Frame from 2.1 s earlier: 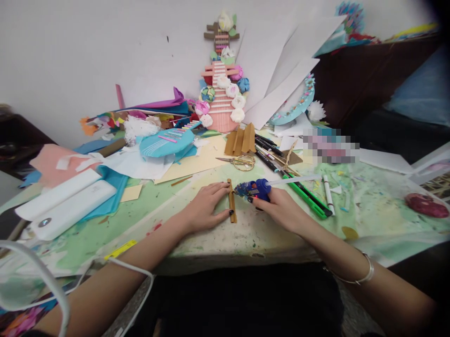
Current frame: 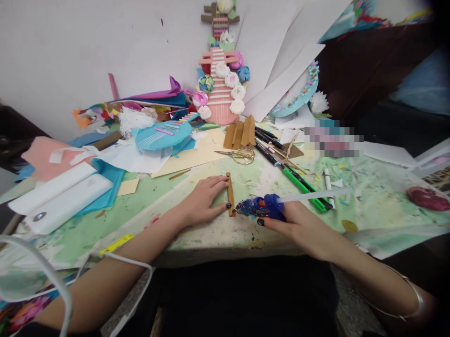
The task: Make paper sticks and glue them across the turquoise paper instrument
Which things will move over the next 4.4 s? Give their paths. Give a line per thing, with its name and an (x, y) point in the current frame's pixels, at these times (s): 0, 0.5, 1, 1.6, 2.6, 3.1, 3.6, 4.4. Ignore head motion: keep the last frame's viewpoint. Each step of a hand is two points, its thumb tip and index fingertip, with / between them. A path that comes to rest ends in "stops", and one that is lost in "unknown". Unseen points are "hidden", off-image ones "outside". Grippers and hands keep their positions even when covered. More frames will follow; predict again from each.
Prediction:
blue hot glue gun: (266, 207) (263, 202) (269, 213) (286, 205) (342, 198) (353, 185) (360, 178) (371, 185)
right hand: (262, 217)/(260, 216) (260, 213)/(258, 215) (266, 224)/(259, 218) (277, 214)/(269, 202) (335, 197)/(328, 199) unknown

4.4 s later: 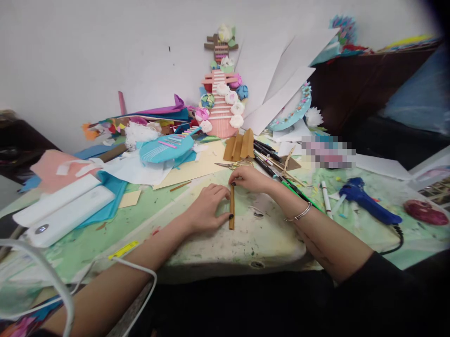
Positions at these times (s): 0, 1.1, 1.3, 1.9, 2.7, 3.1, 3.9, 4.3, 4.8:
narrow brown paper stick: (232, 206) (228, 198) (224, 196) (219, 195) (220, 191) (220, 184) (218, 178) (216, 177) (215, 171)
left hand: (229, 215)/(230, 202) (229, 197)/(230, 196) (226, 194)/(228, 193) (223, 195)/(225, 193) (220, 194)/(219, 195) (218, 188)/(219, 182) (215, 183)/(215, 179) (211, 180)/(212, 176) (202, 170)/(208, 171)
right hand: (235, 182)/(229, 185) (243, 179)/(239, 181) (239, 175)/(237, 176) (230, 186)/(227, 187) (232, 183)/(228, 185) (236, 178)/(234, 179) (235, 177)/(234, 176) (236, 175)/(235, 174) (237, 173)/(237, 171)

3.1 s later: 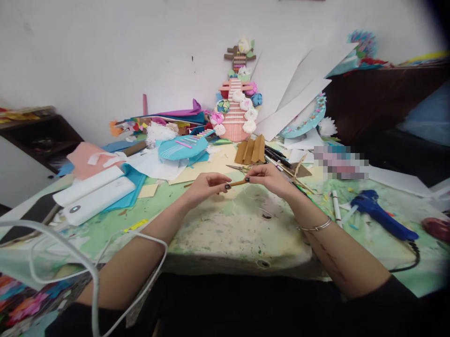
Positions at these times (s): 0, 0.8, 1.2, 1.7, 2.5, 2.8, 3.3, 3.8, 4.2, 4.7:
narrow brown paper stick: (233, 184) (231, 179) (230, 177) (230, 171) (225, 179) (223, 176) (220, 175) (218, 173) stops
left hand: (231, 187)/(232, 183) (228, 183)/(228, 179) (225, 180)/(226, 176) (218, 169)/(223, 171) (227, 178)/(226, 177) (225, 177)/(225, 173) (222, 175)/(222, 172) (218, 172)/(218, 170) (217, 171)/(217, 169) (215, 170)/(216, 168)
right hand: (248, 180)/(246, 181) (248, 178)/(247, 178) (249, 177)/(248, 176) (250, 175)/(250, 174) (231, 188)/(229, 182) (235, 182)/(230, 178) (240, 183)/(230, 179) (239, 187)/(232, 175) (240, 182)/(236, 180) (241, 180)/(234, 178)

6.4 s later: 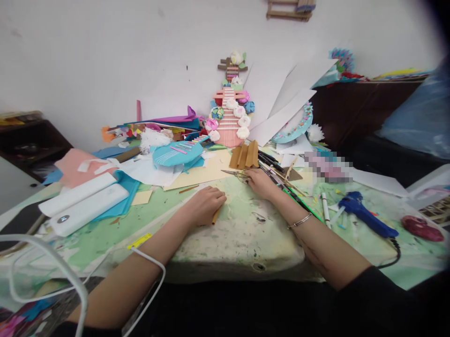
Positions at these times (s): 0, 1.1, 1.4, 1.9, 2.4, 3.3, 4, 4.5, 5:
narrow brown paper stick: (217, 211) (211, 179) stops
gold-handled scissors: (241, 174) (246, 184) (243, 180) (242, 176) stops
left hand: (218, 210)/(223, 207) (216, 179)/(220, 181) (216, 181)/(222, 180) stops
right hand: (249, 178)/(244, 177) (250, 189)/(248, 172) (236, 182)/(238, 178) (238, 181)/(243, 184) stops

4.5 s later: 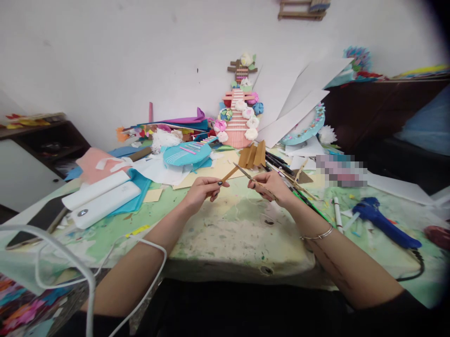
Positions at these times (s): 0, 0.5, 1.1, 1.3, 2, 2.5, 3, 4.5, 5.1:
narrow brown paper stick: (224, 179) (223, 179) (226, 184) (224, 178) (219, 179) (217, 180) (220, 179) (211, 172) (205, 169)
gold-handled scissors: (252, 180) (252, 178) (248, 183) (249, 182) (245, 186) (245, 188) (247, 185) (244, 186) (242, 189)
left hand: (223, 185)/(229, 185) (224, 183)/(229, 184) (223, 182)/(228, 179) (218, 178)/(210, 160) (230, 184)/(227, 182) (233, 190)/(230, 187) (216, 175)/(213, 173) (223, 177)/(223, 176) (217, 173)/(218, 173)
right hand: (247, 184)/(251, 189) (247, 183)/(250, 186) (238, 192)/(240, 188) (238, 191)/(241, 186) (235, 194)/(237, 191) (234, 195)/(238, 193) (237, 193)/(240, 192) (234, 191)/(239, 191) (234, 198)/(242, 192)

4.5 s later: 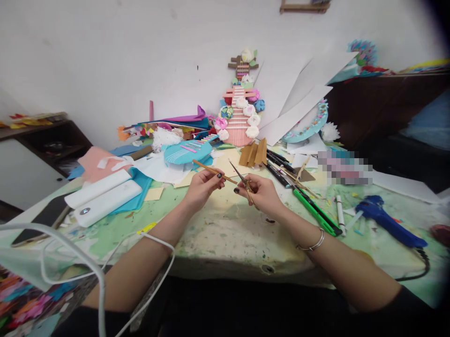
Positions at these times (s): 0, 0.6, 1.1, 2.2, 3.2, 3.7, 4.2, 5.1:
gold-handled scissors: (245, 184) (243, 187) (243, 188) (243, 191) stops
right hand: (235, 189)/(240, 189) (235, 197)/(243, 190) (234, 198)/(243, 193) (232, 201)/(244, 199) stops

